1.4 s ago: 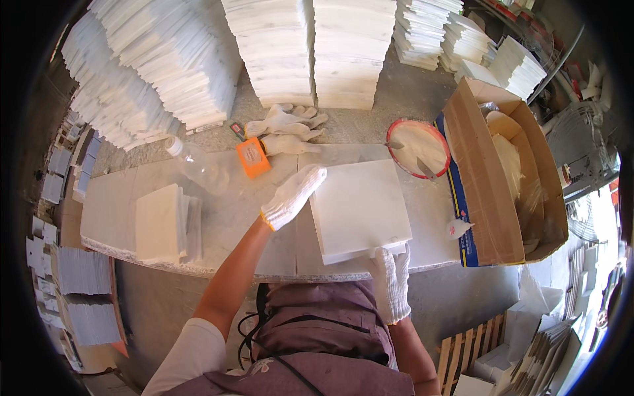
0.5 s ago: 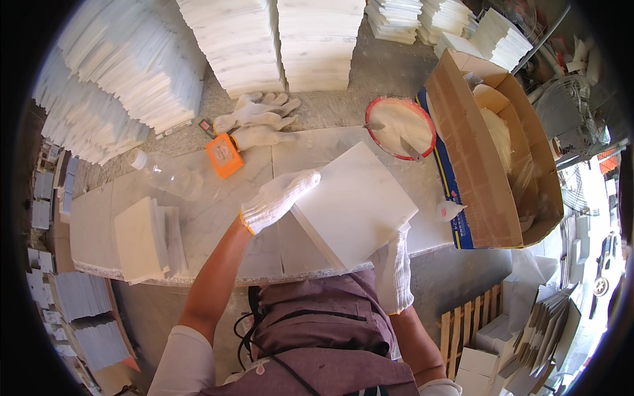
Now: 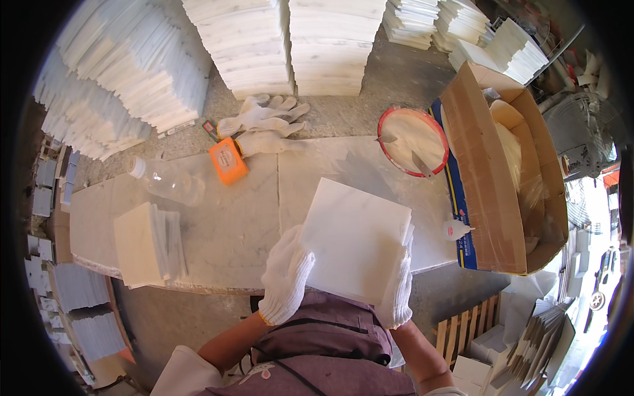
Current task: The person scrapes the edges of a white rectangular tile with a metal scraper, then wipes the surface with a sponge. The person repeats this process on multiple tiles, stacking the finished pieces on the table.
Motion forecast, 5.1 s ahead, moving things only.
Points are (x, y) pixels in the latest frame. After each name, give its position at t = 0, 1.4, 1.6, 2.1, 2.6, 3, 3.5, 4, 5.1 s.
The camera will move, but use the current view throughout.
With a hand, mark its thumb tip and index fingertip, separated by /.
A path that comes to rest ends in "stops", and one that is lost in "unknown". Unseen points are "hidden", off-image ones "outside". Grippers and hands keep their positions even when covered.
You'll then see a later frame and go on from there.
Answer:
white square marble tile: (352, 239) (328, 209) (340, 212) (347, 214) (347, 214) (347, 214) (343, 216) (350, 252) (348, 237)
small stack of white tiles: (353, 243) (328, 217) (336, 217) stops
flat metal scraper blade: (422, 164) (422, 164) (422, 164) (422, 164) (422, 164) (429, 167) (396, 218) (352, 274) (376, 269)
left hand: (312, 252)/(313, 233) (301, 196)/(283, 166) (311, 198)/(286, 164) (302, 212)/(288, 168) (351, 236)/(360, 207) (352, 235)/(360, 206) (348, 201)/(353, 162) (340, 243)/(345, 200) (324, 229)/(320, 214)
right hand: (384, 265)/(383, 251) (373, 242)/(380, 218) (369, 253)/(374, 229) (397, 252)/(409, 231) (429, 184)/(443, 164) (437, 186)/(443, 176) (385, 293)/(376, 284) (365, 289)/(364, 281) (397, 268)/(391, 257)

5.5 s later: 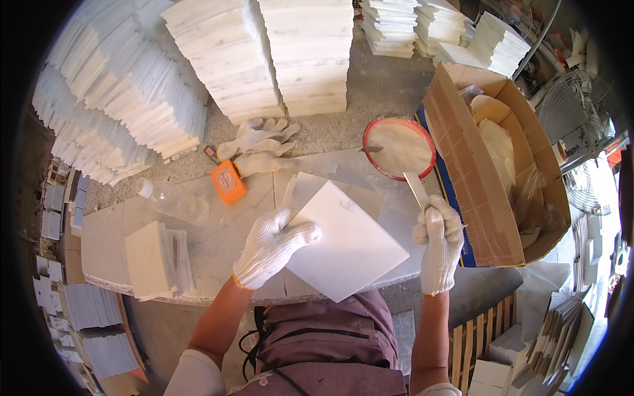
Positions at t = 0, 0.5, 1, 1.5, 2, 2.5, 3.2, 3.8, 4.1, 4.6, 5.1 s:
white square marble tile: (341, 241) (339, 240) (336, 240) (342, 214) (346, 215) stops
flat metal scraper blade: (419, 194) (413, 179) (399, 169) (407, 166) (393, 172) (389, 174) (389, 172) (382, 173) (380, 167) (377, 167) (387, 163)
left hand: (318, 232)/(313, 229) (315, 221)/(314, 223) (314, 210)/(314, 215) (321, 181)/(320, 189) (326, 183)/(318, 192) (328, 182)/(314, 196) (330, 181)/(310, 198) (332, 182)/(308, 198) (332, 181)/(309, 197) (331, 182)/(310, 198) (330, 183)/(314, 196)
right hand: (436, 210)/(430, 199) (419, 184)/(420, 177) (408, 173)/(412, 166) (422, 175)/(420, 170) (417, 185)/(415, 176) (410, 188)/(410, 177) (412, 186)/(413, 176) (406, 184)/(403, 173) (403, 179)/(401, 168) (400, 176)/(399, 166) (408, 174)/(407, 166)

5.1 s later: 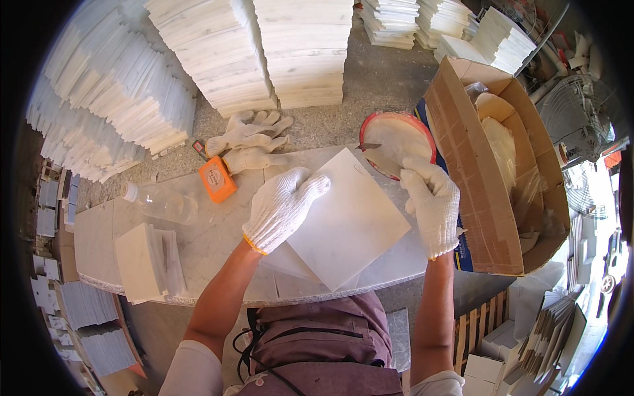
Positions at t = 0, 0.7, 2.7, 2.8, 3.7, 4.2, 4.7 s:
white square marble tile: (343, 220) (342, 220) (357, 240) stops
flat metal scraper blade: (385, 164) (399, 165) stops
small white glue bottle: (457, 233) (457, 233) (428, 237) (425, 238) (424, 229) stops
left hand: (324, 183)/(306, 196) (322, 182)/(308, 189) (354, 197)/(351, 185) stops
right hand: (407, 175)/(406, 166) (412, 177)/(417, 164) (431, 251)/(441, 223) (430, 250)/(438, 222) (433, 235)/(435, 210) stops

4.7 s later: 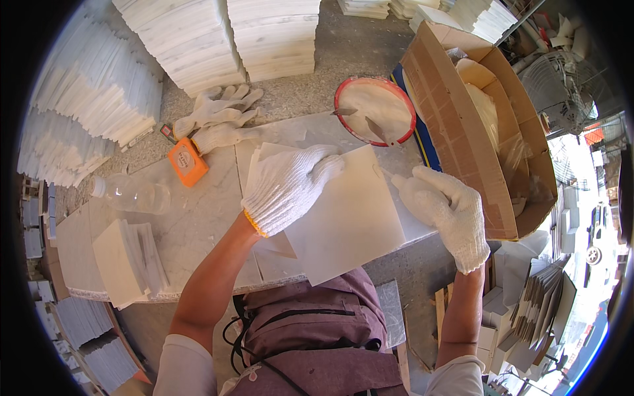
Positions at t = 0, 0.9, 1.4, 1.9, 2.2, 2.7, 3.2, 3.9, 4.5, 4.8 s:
white square marble tile: (339, 213) (339, 212) (338, 213) (339, 213) (339, 213) (317, 193) stops
flat metal scraper blade: (376, 130) (376, 130) (376, 130) (376, 130) (376, 130) (383, 133) (380, 126) (376, 137) (381, 140) (376, 148)
small white glue bottle: (411, 192) (416, 186) (436, 213) (426, 213) stops
left hand: (332, 165)/(331, 155) (331, 167)/(329, 156) (334, 168)/(321, 156) (333, 167)/(322, 158) (330, 167)/(321, 161) (278, 149)/(282, 152) (275, 153)/(281, 152) stops
right hand: (423, 197)/(420, 174) (433, 196)/(429, 171) (429, 221)/(432, 208) (416, 219)/(440, 206) (416, 251)/(446, 237) (394, 154)/(410, 137) (394, 138)/(397, 131) (384, 140)/(385, 135) (414, 161)/(408, 150) (411, 169)/(405, 156)

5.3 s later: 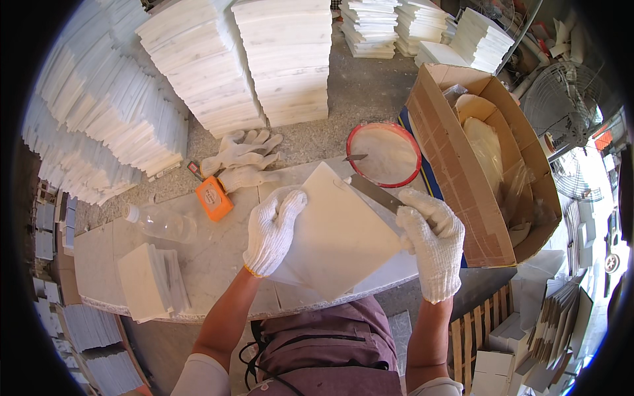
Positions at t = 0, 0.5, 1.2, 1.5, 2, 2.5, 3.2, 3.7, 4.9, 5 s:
white square marble tile: (332, 231) (332, 231) (334, 231) (333, 232) (332, 231) (343, 232) (355, 240) stops
flat metal scraper blade: (377, 194) (377, 194) (392, 172) (393, 166) (391, 173) stops
small white glue bottle: (434, 246) (434, 246) (434, 246) (434, 246) (433, 246) (432, 247) (455, 233) (423, 222) (415, 222) (415, 221)
left hand: (297, 199)/(299, 195) (297, 199)/(299, 194) (299, 198)/(301, 195) (299, 197)/(300, 194) (299, 196)/(300, 195) (314, 193)/(313, 194) (338, 196)/(333, 198) (342, 197)/(335, 199) stops
right hand: (404, 212)/(404, 198) (403, 213)/(404, 197) (411, 191)/(415, 181) (406, 180)/(409, 171) (406, 233)/(417, 214) (423, 252)/(445, 240) (448, 244)/(464, 216) (429, 237)/(430, 206) (418, 225)/(418, 204) (418, 225)/(418, 204)

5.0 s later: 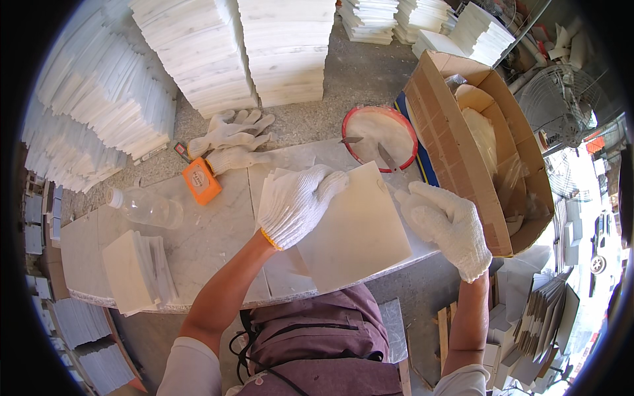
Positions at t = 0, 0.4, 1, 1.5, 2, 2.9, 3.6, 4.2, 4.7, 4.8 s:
white square marble tile: (351, 227) (351, 226) (351, 226) (350, 230) (346, 228) (351, 225) (348, 226) (331, 230) stops
flat metal scraper blade: (386, 156) (386, 156) (386, 156) hidden hidden (388, 154) (458, 234) (386, 262) (373, 269) (399, 270)
small white glue bottle: (413, 208) (412, 207) (412, 206) (439, 233) (422, 224) hidden (426, 230) stops
left hand: (339, 182)/(332, 180) (338, 183)/(332, 181) (340, 182)/(332, 181) (340, 183)/(332, 183) (341, 182)/(333, 183) (341, 181)/(327, 183) (343, 180)/(326, 186) (340, 189)/(334, 183) (343, 189)/(341, 160) (342, 193)/(335, 161)
right hand: (417, 212)/(416, 190) (417, 211)/(416, 190) (417, 210)/(416, 189) (435, 239)/(434, 230) (411, 233)/(432, 215) (389, 162)/(399, 157) (442, 241)/(432, 235) (381, 280)/(371, 280) (380, 287)/(369, 289) (399, 291)/(388, 289)

